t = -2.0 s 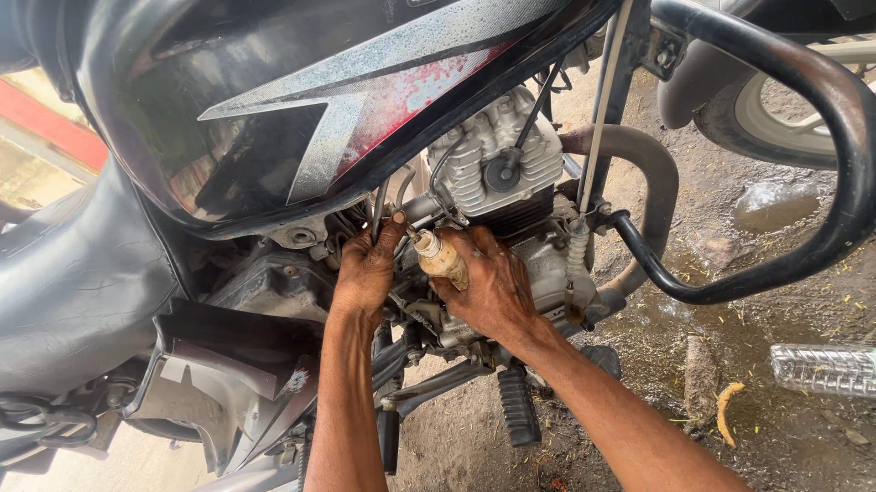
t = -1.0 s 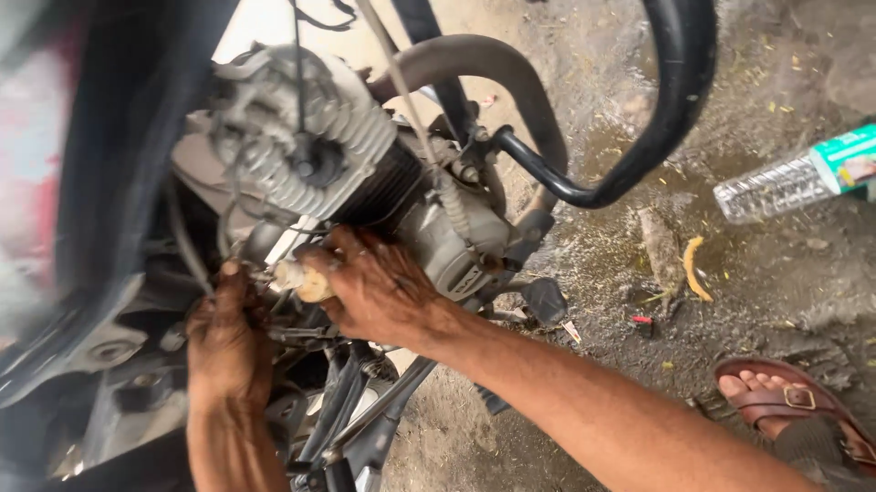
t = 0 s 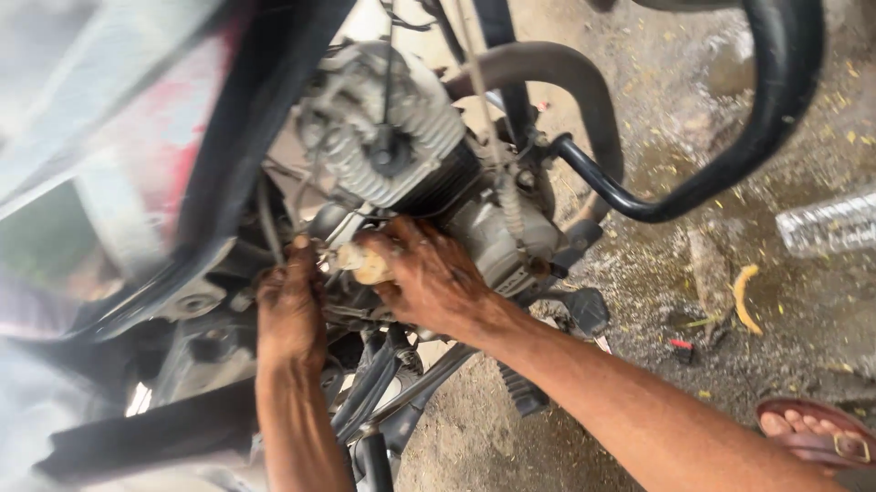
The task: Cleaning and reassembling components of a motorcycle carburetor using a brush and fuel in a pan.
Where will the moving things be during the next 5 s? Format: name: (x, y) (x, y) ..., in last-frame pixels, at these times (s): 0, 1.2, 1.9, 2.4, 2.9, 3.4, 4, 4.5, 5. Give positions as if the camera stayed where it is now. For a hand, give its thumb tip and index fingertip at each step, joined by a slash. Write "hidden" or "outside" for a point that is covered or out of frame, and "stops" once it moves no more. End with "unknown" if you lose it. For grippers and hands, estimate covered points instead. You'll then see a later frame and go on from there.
small yellowish plastic bottle: (365, 261) (396, 154) (377, 219) (351, 305) (356, 304) stops
gray fuel hose: (296, 205) hidden hidden (267, 241) (279, 231) stops
left hand: (301, 240)/(312, 260) (278, 196)/(299, 195) (268, 214)/(274, 212) (274, 283)/(309, 271) (284, 276)/(313, 265) stops
right hand: (387, 288)/(365, 241) (389, 171)/(378, 161) unknown

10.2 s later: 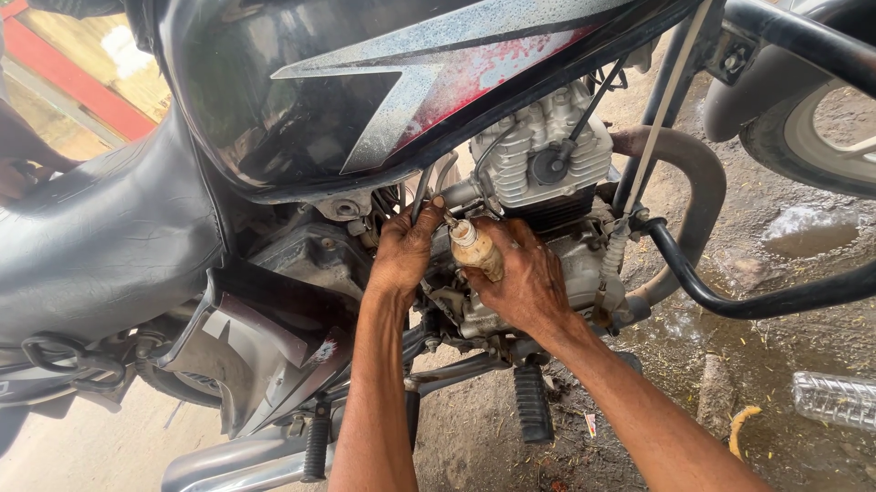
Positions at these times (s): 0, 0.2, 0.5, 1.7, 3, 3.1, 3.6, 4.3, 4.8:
small yellowish plastic bottle: (474, 247) (474, 247) (475, 247) (473, 249) (459, 258) (457, 259) (460, 260) (459, 262) (477, 259)
gray fuel hose: (443, 168) (445, 168) (445, 168) (444, 170) (422, 182) (421, 185) (425, 186) (434, 172) hidden
left hand: (440, 203)/(449, 217) (441, 203)/(449, 217) (442, 203)/(448, 218) (439, 205)/(447, 218) (417, 211)/(420, 225) (414, 213)/(416, 229) (416, 215)/(415, 230) (426, 182)/(423, 203) (439, 201)/(431, 189)
right hand: (470, 277)/(477, 225) (469, 277)/(476, 225) (470, 278)/(477, 225) (470, 277)/(477, 226) (472, 287)/(472, 242) (470, 290)/(470, 243) (472, 291)/(473, 244) (468, 292)/(470, 245) (482, 291)/(482, 233)

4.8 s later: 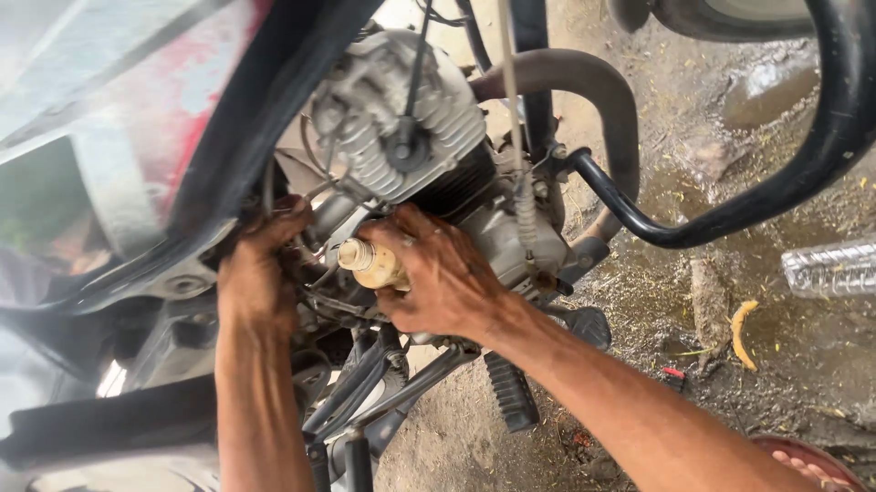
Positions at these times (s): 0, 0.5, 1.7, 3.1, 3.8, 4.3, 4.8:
small yellowish plastic bottle: (372, 262) (335, 278) (358, 285) (383, 277) (372, 276) (371, 285) (380, 294)
left hand: (299, 216)/(292, 201) (306, 211)/(308, 196) (271, 154)/(291, 140) (298, 187)/(285, 185) (264, 147)/(280, 154) (289, 156)/(301, 162) (327, 243)/(332, 242)
right hand: (391, 294)/(368, 232) (353, 322)/(318, 251) (387, 324)/(347, 268) (410, 322)/(364, 263) (391, 322)/(358, 260) (403, 325)/(352, 278) (406, 331)/(361, 287)

